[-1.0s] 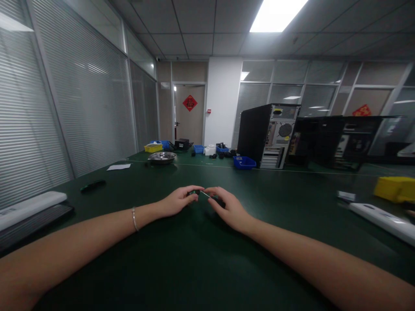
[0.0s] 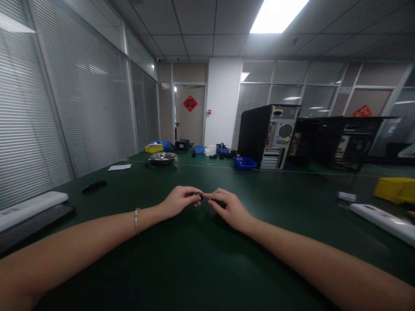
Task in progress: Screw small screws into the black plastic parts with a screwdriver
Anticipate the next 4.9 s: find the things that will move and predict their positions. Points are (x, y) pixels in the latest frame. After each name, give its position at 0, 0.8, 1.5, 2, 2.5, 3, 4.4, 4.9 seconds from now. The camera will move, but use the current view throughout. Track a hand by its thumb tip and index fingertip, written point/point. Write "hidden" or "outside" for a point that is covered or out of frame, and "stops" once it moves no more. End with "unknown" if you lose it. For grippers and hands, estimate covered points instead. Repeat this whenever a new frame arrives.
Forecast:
small black plastic part: (198, 196) (198, 196) (198, 194) (197, 194) (197, 197) (197, 195) (203, 220) (194, 203)
left hand: (200, 199)/(206, 195) (200, 199)/(206, 195) (200, 198)/(204, 194) (200, 201)/(203, 189) (201, 203)/(205, 194) (199, 200)/(204, 194) (206, 213)/(209, 214) (200, 214)/(202, 203)
right hand: (211, 203)/(203, 194) (211, 203)/(203, 193) (211, 201)/(204, 194) (210, 205)/(201, 198) (209, 206)/(201, 201) (211, 204)/(204, 197) (212, 201)/(205, 196) (209, 220)/(210, 208)

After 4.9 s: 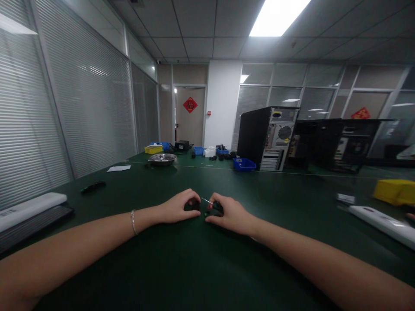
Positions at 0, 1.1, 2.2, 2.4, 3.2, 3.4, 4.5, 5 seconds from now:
small screwdriver with dark green handle: (215, 206) (216, 205) (219, 198) (217, 199) (217, 198) (217, 198) (218, 202) (214, 205)
small black plastic part: (193, 205) (198, 198) (200, 200) (200, 204) (202, 202) (203, 203) (150, 165) hidden
left hand: (200, 215)/(201, 204) (199, 208)/(202, 194) (200, 212)/(204, 197) (202, 215)/(206, 199) (204, 214)/(205, 199) (205, 214)/(205, 199) (151, 163)/(152, 162) (163, 170)/(164, 168)
right hand: (209, 222)/(210, 209) (210, 219)/(210, 209) (210, 211)/(211, 202) (208, 208)/(209, 200) (207, 205)/(209, 199) (207, 206)/(210, 200) (212, 206)/(211, 206) (212, 211)/(207, 208)

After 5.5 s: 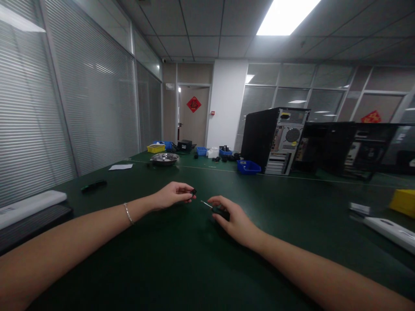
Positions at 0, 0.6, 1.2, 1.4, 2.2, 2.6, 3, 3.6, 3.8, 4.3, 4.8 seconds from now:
small black plastic part: (193, 192) (198, 204) (199, 205) (200, 206) (200, 206) (201, 207) (202, 211) (199, 201) (199, 204) (197, 204) (200, 197)
left hand: (193, 196)/(198, 192) (201, 210)/(206, 202) (200, 209)/(206, 204) (200, 209)/(206, 205) (201, 210)/(207, 205) (202, 211)/(208, 206) (203, 215)/(208, 211) (201, 206)/(200, 199) (201, 209)/(200, 200) (201, 210)/(203, 200) (201, 206)/(207, 197)

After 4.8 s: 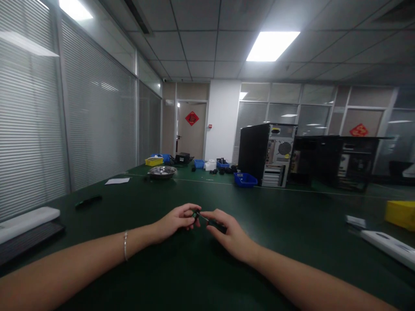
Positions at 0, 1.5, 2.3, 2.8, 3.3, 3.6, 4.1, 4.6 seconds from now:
small black plastic part: (196, 214) (200, 219) (195, 222) (196, 226) (195, 226) (196, 223) (200, 216) (200, 218)
left hand: (196, 223)/(203, 214) (201, 222)/(208, 220) (196, 225)/(203, 222) (196, 230)/(203, 225) (195, 228)/(202, 225) (196, 225)/(203, 221) (201, 220)/(206, 220) (200, 219)/(207, 216)

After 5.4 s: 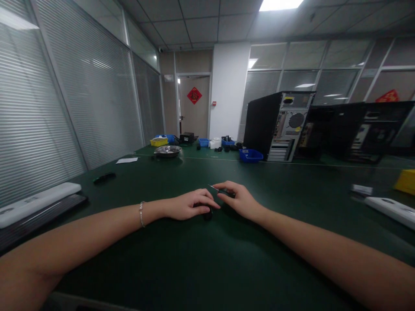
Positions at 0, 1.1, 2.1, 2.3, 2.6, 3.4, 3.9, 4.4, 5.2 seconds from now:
small screwdriver with dark green handle: (222, 192) (222, 200) (222, 193) (219, 195) (218, 197) (218, 200) (218, 199) (222, 193) (220, 196)
small black plastic part: (207, 214) (206, 202) (211, 195) (210, 196) (212, 194) hidden hidden hidden hidden
small black plastic part: hidden hidden hidden hidden hidden hidden (165, 164) (200, 187) (202, 191)
left hand: (210, 211)/(220, 210) (207, 211)/(212, 200) (212, 209)/(213, 192) (211, 208)/(212, 191) (212, 202)/(213, 191) (168, 162)/(169, 165) (168, 162)/(170, 166) (201, 189)/(205, 187) (205, 195)/(208, 191)
right hand: (219, 195)/(213, 186) (221, 216)/(218, 206) (216, 200)/(216, 195) (215, 201)/(216, 197) (216, 202)/(214, 199) (217, 207)/(212, 202) (217, 205)/(213, 200) (217, 197)/(212, 189) (217, 199)/(207, 190)

